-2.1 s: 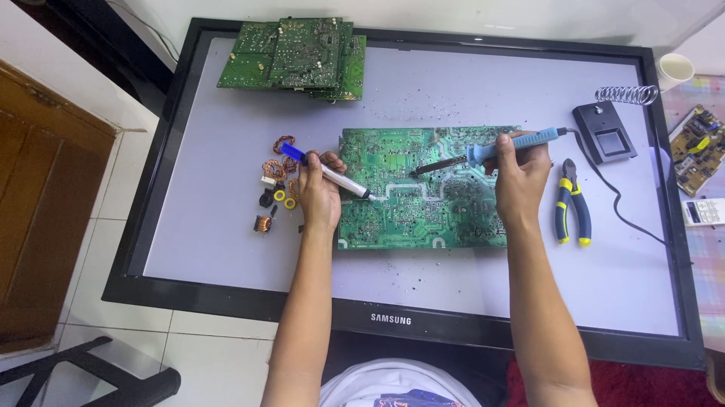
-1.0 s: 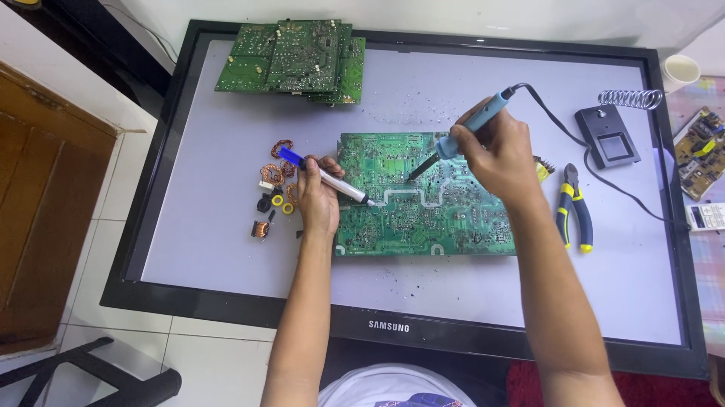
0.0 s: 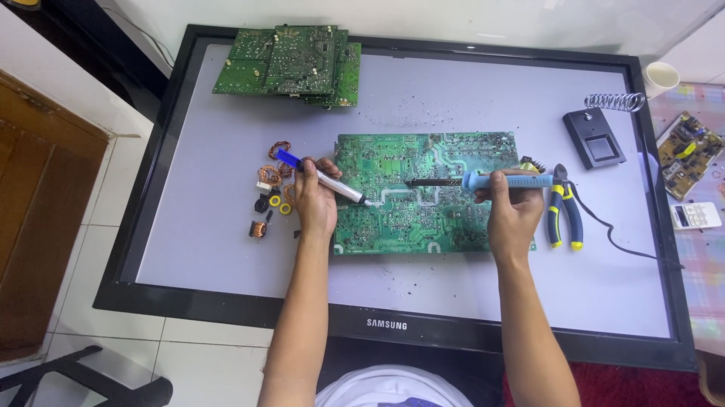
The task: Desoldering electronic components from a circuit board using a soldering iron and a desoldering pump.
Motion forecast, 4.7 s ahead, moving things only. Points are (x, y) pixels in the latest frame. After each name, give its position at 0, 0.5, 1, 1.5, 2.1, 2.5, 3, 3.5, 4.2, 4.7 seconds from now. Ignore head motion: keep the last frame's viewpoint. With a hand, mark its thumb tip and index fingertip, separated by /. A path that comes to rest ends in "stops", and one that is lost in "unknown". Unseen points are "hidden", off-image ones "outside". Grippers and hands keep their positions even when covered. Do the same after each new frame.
light blue soldering iron: (480, 182) (476, 188) (462, 182) (479, 177) (481, 191) (475, 193) (474, 170) (449, 154) (472, 168) (494, 184)
blue and silver desoldering pump: (324, 179) (323, 179) (324, 179) (324, 178) (324, 179) (325, 179) (325, 178) (322, 177) (349, 146) (387, 143)
left hand: (305, 164)/(312, 161) (306, 164)/(313, 161) (306, 164)/(313, 160) (305, 163)/(313, 161) (305, 164)/(313, 161) (306, 164)/(313, 161) (306, 163)/(314, 160) (304, 161)/(311, 158) (355, 137)/(356, 128) (400, 137)/(398, 132)
right hand: (497, 172)/(498, 175) (485, 182)/(490, 182) (457, 181)/(462, 176) (493, 166)/(493, 172) (497, 185)/(497, 184) (481, 190)/(484, 187) (479, 159)/(482, 164) (445, 145)/(453, 150) (480, 156)/(482, 160) (509, 173)/(506, 177)

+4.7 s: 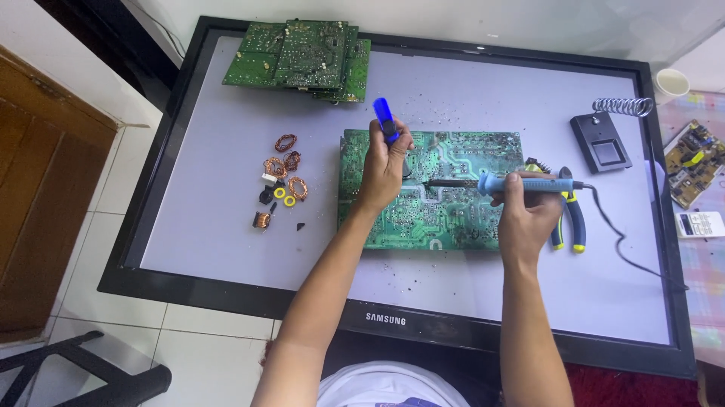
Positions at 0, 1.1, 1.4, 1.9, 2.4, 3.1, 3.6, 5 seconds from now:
light blue soldering iron: (498, 184) (483, 172) (483, 162) (471, 148) (466, 167) (494, 164) (476, 165) (456, 150)
blue and silver desoldering pump: (393, 140) (357, 172) (366, 167) (373, 165) (355, 165) (350, 168) (346, 167) (345, 167)
left hand: (406, 135)/(405, 130) (330, 156)/(363, 178) (356, 156)/(380, 174) (369, 155)/(392, 160) (361, 158)/(367, 148) (359, 162)/(362, 154) (354, 162)/(358, 154) (349, 163)/(353, 156)
right hand: (513, 173)/(510, 178) (498, 160)/(499, 164) (496, 150)/(501, 151) (473, 140)/(478, 135) (468, 157)/(473, 158) (507, 152)/(507, 156) (487, 152)/(491, 155) (454, 136)/(468, 141)

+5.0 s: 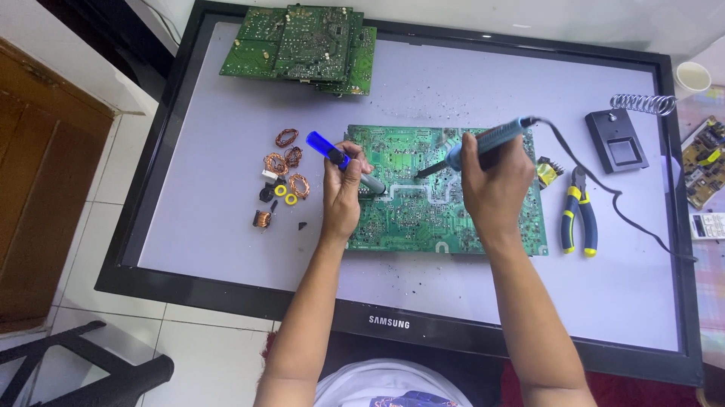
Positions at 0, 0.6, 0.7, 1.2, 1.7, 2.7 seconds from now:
light blue soldering iron: (468, 150) (474, 145) (479, 144) (488, 148) (477, 156) (532, 192)
blue and silver desoldering pump: (349, 166) (349, 164) (353, 162) (368, 161) (372, 144) (415, 150)
left hand: (353, 162)/(358, 154) (354, 155)/(359, 148) (351, 155)/(363, 149) (354, 143)/(383, 150) (380, 138)/(380, 126) (426, 146)/(429, 143)
right hand: (466, 135)/(481, 142) (472, 128)/(488, 138) (477, 127)/(493, 135) (498, 131)/(508, 134) (477, 140)/(489, 145) (560, 183)/(560, 189)

